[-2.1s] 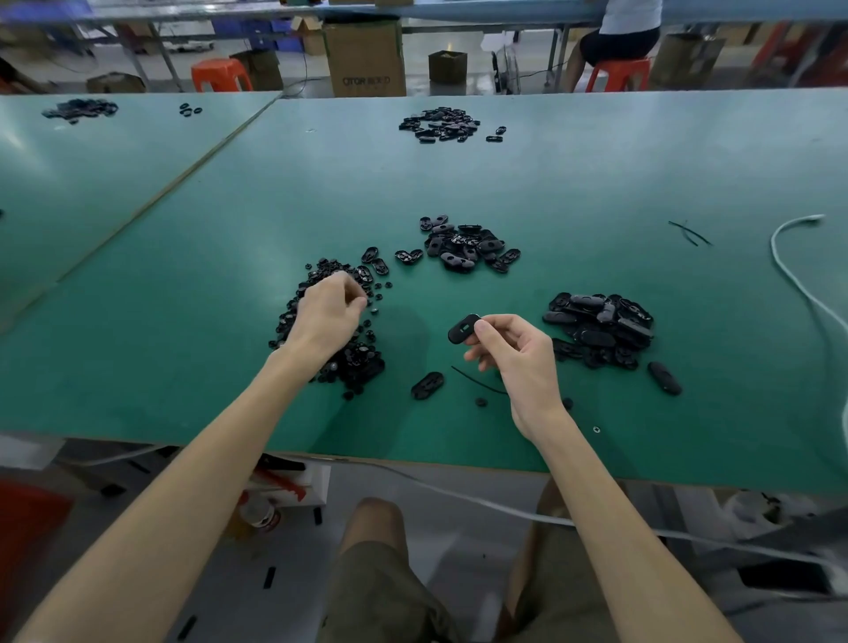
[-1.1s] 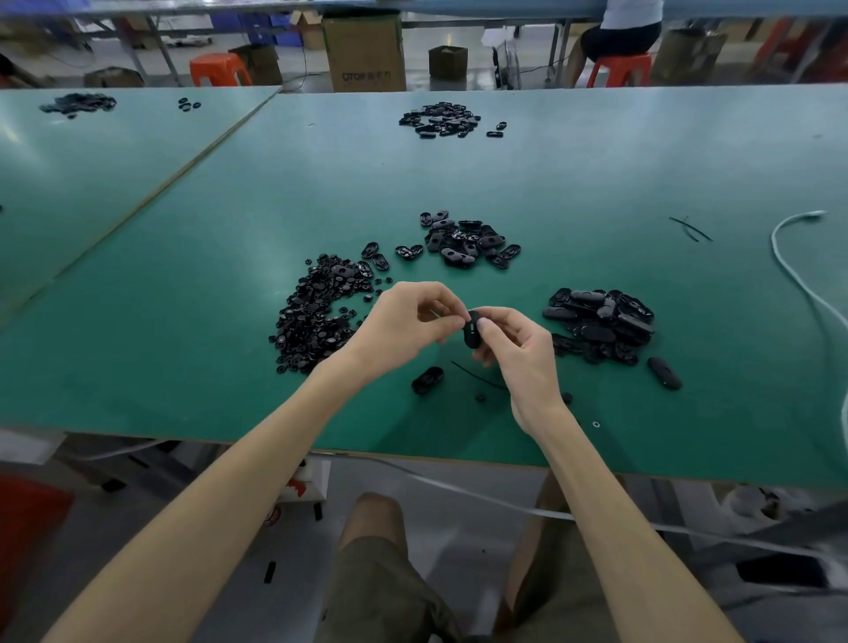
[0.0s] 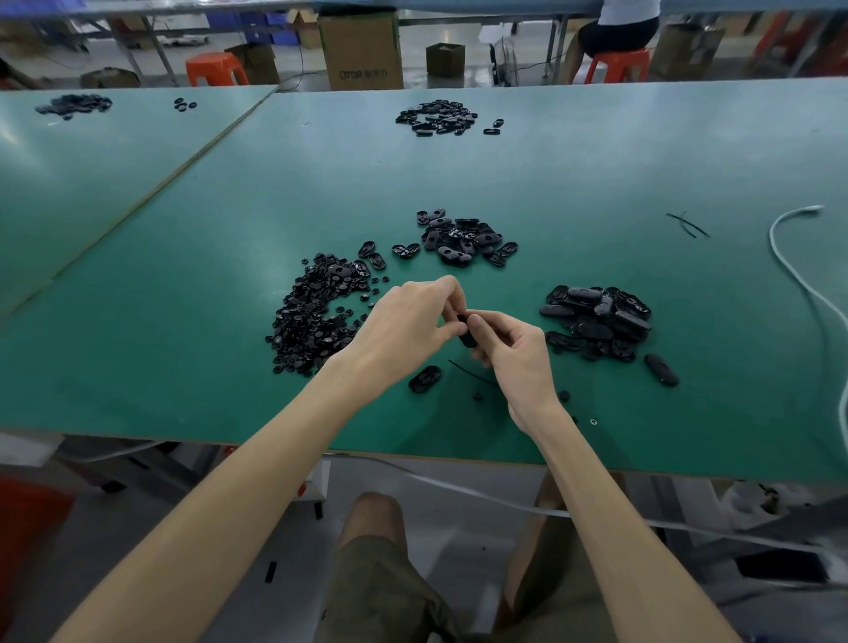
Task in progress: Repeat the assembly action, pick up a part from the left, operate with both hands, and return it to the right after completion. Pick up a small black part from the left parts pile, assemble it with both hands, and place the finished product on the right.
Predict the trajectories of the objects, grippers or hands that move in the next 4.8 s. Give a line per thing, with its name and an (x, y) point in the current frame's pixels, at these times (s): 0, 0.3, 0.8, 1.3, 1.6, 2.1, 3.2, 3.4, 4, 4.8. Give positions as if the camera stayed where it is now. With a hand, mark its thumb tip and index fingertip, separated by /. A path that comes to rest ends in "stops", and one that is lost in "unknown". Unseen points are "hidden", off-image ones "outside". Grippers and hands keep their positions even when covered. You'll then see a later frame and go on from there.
black oval plastic shell: (466, 330) (469, 332) (469, 326) (462, 312) (471, 318) (469, 319) (474, 313) (490, 294) hidden hidden
black oval plastic shell: (424, 379) (424, 379) (424, 379) (424, 379) (424, 379) (424, 379) (424, 379) (424, 379) (424, 379) (452, 301)
left hand: (464, 323)/(457, 311) (464, 323)/(459, 313) (470, 320)/(461, 304) (464, 311)/(460, 314) (464, 320)/(460, 323) (460, 326)/(463, 331) (464, 319)/(467, 321) (481, 301)/(481, 300) (473, 300)/(477, 290) (465, 309)/(452, 302)
right hand: (473, 322)/(463, 314) (475, 322)/(465, 316) (480, 320)/(467, 311) (477, 319)/(474, 312) (483, 316)/(476, 313) (482, 317)/(475, 324) (488, 313)/(481, 319) (499, 312)/(490, 309) (496, 319)/(488, 311) (474, 312)/(457, 322)

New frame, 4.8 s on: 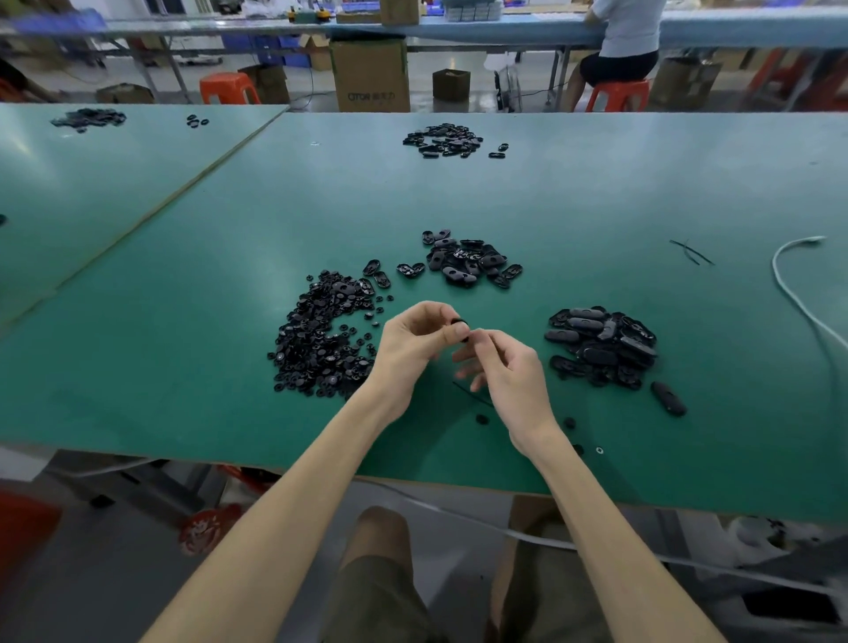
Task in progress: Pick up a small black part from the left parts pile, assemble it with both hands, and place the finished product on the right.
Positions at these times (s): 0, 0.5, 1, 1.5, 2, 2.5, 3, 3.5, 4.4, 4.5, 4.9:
black oval plastic shell: (458, 323) (475, 337) (473, 338) (473, 341) (473, 341) (481, 338) (488, 334) (481, 333) (475, 331) stops
left hand: (470, 331)/(457, 324) (462, 343)/(468, 324) (439, 327)/(449, 323) (365, 336)/(353, 336) (364, 330)/(360, 333) (435, 306)/(433, 311) (455, 326)/(455, 321) (460, 329)/(464, 324) (470, 336)/(467, 333) (470, 336)/(465, 333) (471, 333)/(467, 324)
right hand: (479, 335)/(462, 343) (479, 340)/(492, 326) (477, 339)/(482, 330) (479, 343)/(483, 334) (480, 345)/(483, 335) (483, 343)/(490, 335) (494, 340)/(499, 336) (491, 337)/(496, 341) (478, 346)/(484, 340) stops

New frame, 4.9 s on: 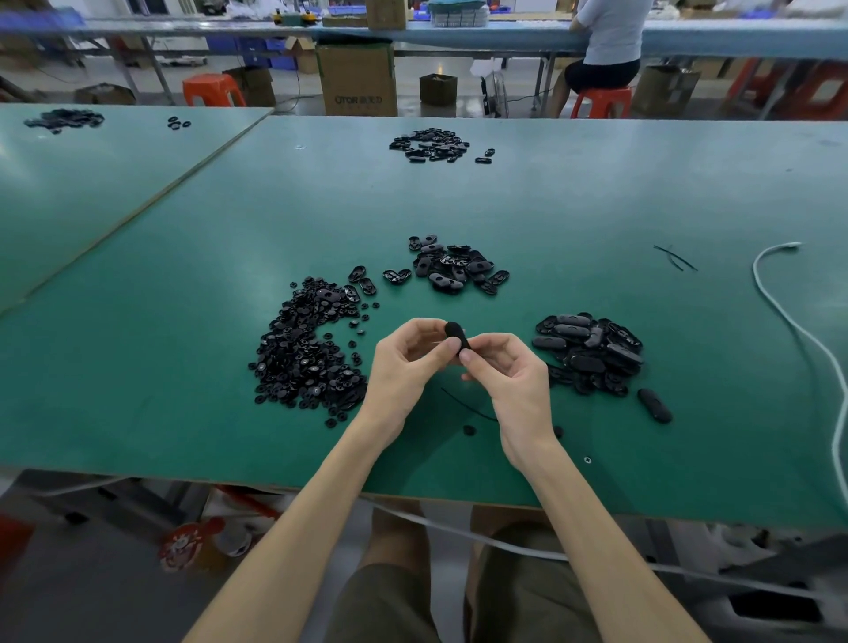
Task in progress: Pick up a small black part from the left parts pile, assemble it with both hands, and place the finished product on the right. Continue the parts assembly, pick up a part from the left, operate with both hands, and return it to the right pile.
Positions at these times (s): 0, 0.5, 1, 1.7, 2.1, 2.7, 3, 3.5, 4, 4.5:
black oval plastic shell: (456, 335) (455, 339) (453, 352) (460, 348) (559, 315) hidden hidden hidden hidden hidden
black oval plastic shell: hidden (359, 392) (359, 392) (359, 392) (359, 392) (359, 392) (353, 395) (408, 356) (453, 348) (451, 351)
left hand: (456, 342)/(452, 333) (451, 348)/(457, 327) (452, 360)/(466, 344) (458, 355)/(464, 341) (544, 319)/(551, 308) (392, 323)/(397, 324) (368, 392)/(355, 376) (413, 345)/(401, 341) (418, 351)/(421, 338) (365, 369)/(361, 368)
right hand: (461, 355)/(468, 348) (468, 348)/(471, 342) (465, 355)/(466, 356) (472, 351)/(472, 351) (484, 359)/(474, 355) (478, 358)/(470, 346) (479, 358)/(473, 347) (467, 358)/(460, 349) stops

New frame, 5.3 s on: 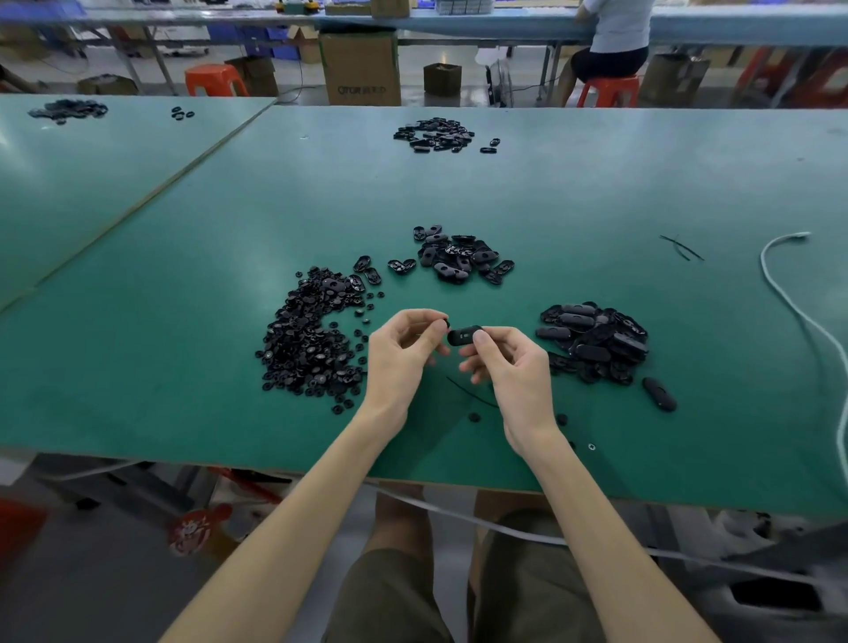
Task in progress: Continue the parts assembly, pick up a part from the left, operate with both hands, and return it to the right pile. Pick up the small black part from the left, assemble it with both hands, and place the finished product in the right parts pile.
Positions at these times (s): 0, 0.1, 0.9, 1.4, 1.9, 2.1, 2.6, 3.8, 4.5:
black oval plastic shell: (465, 335) (465, 336) (456, 329) (460, 329) (457, 331) (456, 333) (478, 351) (460, 350) (470, 341)
left hand: (444, 327)/(444, 325) (443, 328)/(443, 325) (449, 336)/(453, 315) (455, 334)/(453, 331) (453, 329)/(452, 326) (457, 332)/(459, 318) (469, 353)/(476, 343) (458, 356)/(466, 345) (466, 347)/(470, 334)
right hand: (479, 337)/(472, 339) (480, 336)/(473, 338) (467, 337)/(465, 340) (465, 347)/(466, 339) (464, 344)/(463, 339) (468, 340)/(463, 340) (491, 330)/(490, 334) (473, 341)/(477, 343) (492, 332)/(486, 333)

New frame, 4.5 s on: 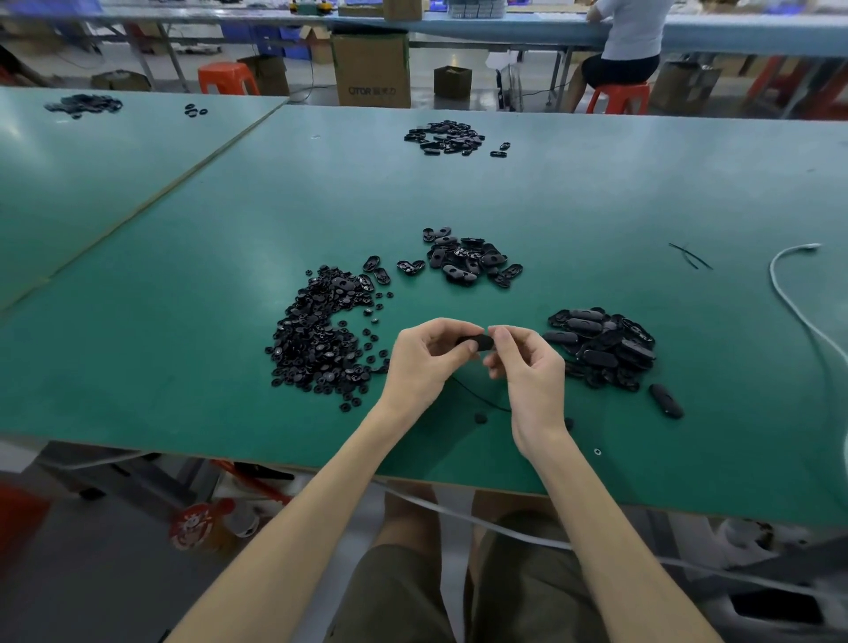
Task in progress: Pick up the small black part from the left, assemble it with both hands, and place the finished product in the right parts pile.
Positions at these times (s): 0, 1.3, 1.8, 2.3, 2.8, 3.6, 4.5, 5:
black oval plastic shell: (382, 276) (383, 278) (441, 332) (452, 343) (471, 338) (471, 348) (474, 339) (477, 337)
left hand: (471, 348)/(476, 335) (373, 301)/(387, 275) (439, 330)/(450, 322) (438, 334)/(444, 327) (361, 338)/(371, 336) (419, 331)/(413, 331) (457, 337)/(458, 324) (461, 339)/(460, 332)
right hand: (498, 334)/(491, 335) (493, 348)/(486, 341) (493, 349)/(486, 340) (467, 347)/(467, 342) (487, 341)/(484, 340) (484, 343)/(481, 334) (485, 340)/(491, 343) (482, 341)/(490, 341)

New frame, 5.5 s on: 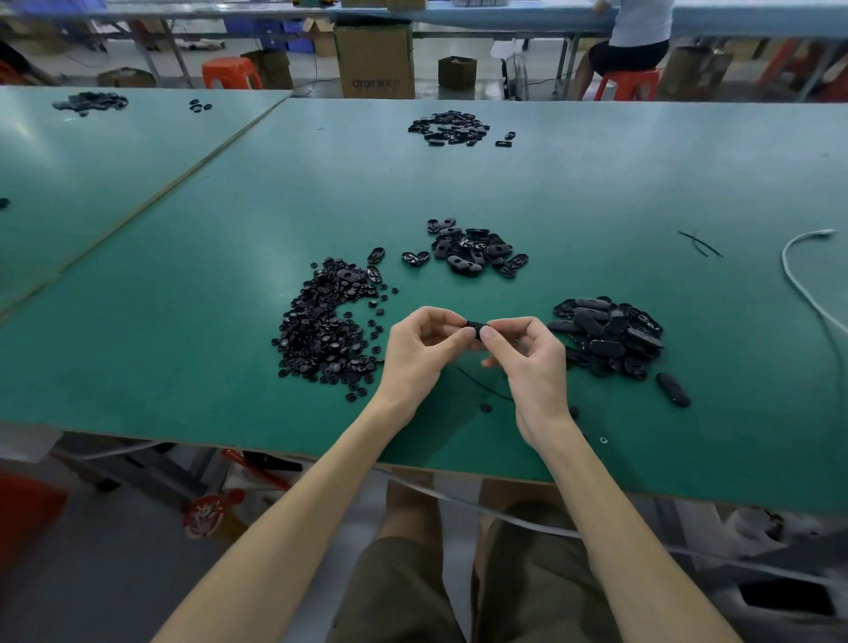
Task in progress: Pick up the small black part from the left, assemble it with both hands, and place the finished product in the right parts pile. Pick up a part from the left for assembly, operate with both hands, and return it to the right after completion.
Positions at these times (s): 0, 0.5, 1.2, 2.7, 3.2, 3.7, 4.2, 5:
black oval plastic shell: (476, 330) (473, 330) (474, 329) (477, 336) (468, 340) (477, 337) (605, 299) hidden
black oval plastic shell: (374, 274) (374, 274) (374, 274) (374, 274) (374, 274) (374, 274) (374, 274) (413, 284)
left hand: (470, 333)/(460, 328) (471, 334)/(459, 324) (472, 333)/(467, 320) (476, 342)/(482, 324) (467, 347)/(479, 331) (472, 343)/(479, 329) (590, 303)/(601, 293) (398, 290)/(406, 289)
right hand: (484, 331)/(491, 330) (486, 329)/(491, 328) (485, 332)/(489, 331) (485, 331)/(488, 335) (477, 336)/(483, 340) (486, 332)/(490, 334) (531, 328)/(513, 314) (493, 339)/(485, 332)

